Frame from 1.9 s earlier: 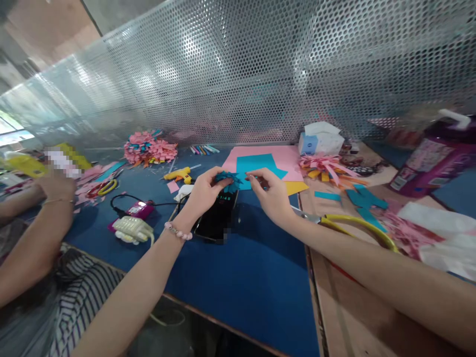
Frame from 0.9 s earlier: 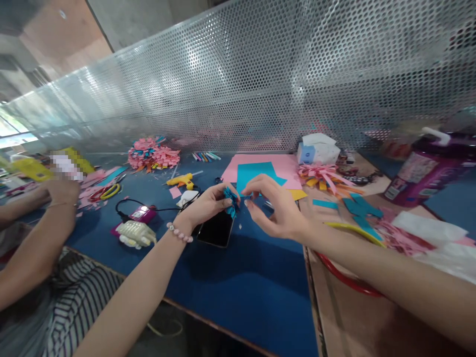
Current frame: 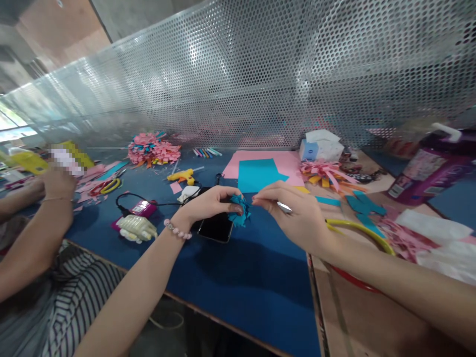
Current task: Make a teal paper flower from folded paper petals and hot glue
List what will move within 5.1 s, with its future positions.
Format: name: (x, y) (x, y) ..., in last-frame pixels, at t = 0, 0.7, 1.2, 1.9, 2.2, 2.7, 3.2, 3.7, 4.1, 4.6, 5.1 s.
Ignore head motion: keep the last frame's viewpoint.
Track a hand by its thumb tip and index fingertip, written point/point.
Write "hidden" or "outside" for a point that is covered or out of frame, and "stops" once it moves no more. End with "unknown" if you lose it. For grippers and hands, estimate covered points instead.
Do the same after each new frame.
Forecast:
right hand: (259, 201)/(255, 204) (263, 203)/(256, 205) (262, 198)/(259, 198) (260, 200)/(256, 202) (258, 204)/(250, 204) (251, 215)/(246, 214) (248, 222)/(248, 218) (258, 198)/(258, 207) (258, 192)/(260, 195) (253, 206)/(248, 210) (261, 193)/(263, 199)

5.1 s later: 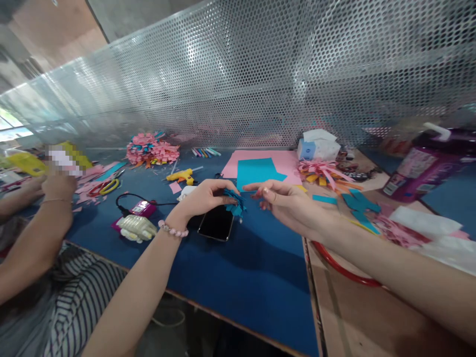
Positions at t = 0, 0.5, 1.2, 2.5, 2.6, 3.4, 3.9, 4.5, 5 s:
teal paper flower: (235, 203) (236, 203) (258, 232) stops
left hand: (238, 201)/(239, 199) (238, 201)/(238, 198) (265, 216)/(265, 208) (264, 201)/(265, 203) (264, 200)/(264, 201) (269, 200)/(268, 202) (271, 204)/(271, 209) (269, 199)/(278, 206) (261, 224)/(258, 219)
right hand: (259, 192)/(261, 197) (249, 203)/(248, 208) (283, 206)/(274, 203) (274, 213)/(264, 203) (273, 214)/(263, 203) (269, 217)/(265, 220) (280, 208)/(271, 207) (286, 203)/(281, 206) (364, 219)/(352, 218)

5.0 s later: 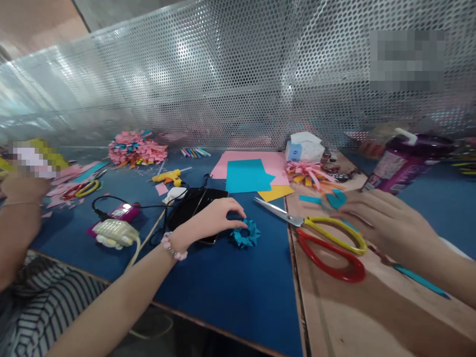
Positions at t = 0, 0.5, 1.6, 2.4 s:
teal paper flower: (245, 233) (253, 217) (275, 226) (268, 215)
left hand: (248, 225)/(246, 220) (249, 211)/(248, 201) (273, 222)/(269, 228) (268, 211)/(262, 212)
right hand: (345, 217)/(334, 216) (321, 210)/(318, 213) (274, 226)/(275, 223) (305, 217)/(309, 230)

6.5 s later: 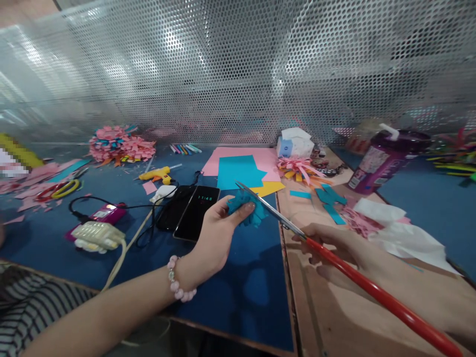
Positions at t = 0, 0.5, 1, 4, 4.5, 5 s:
teal paper flower: (248, 207) (250, 209) (251, 213) (256, 217) (259, 220) (258, 221)
large scissors with red and yellow handles: (314, 245) hidden hidden hidden (331, 249) (331, 248)
left hand: (255, 204)/(252, 202) (259, 208)/(251, 206) (259, 209)/(254, 205) (260, 215)/(257, 217) stops

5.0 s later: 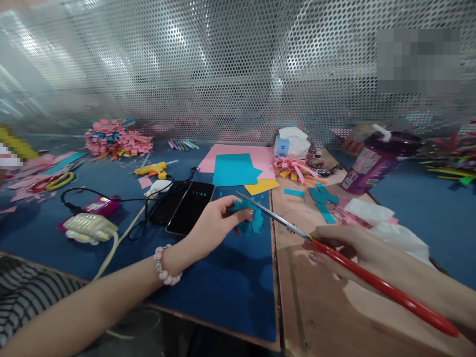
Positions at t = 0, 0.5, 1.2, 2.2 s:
right hand: (316, 253)/(322, 263) (316, 257)/(320, 264) (315, 258)/(323, 269) (322, 261)/(332, 272)

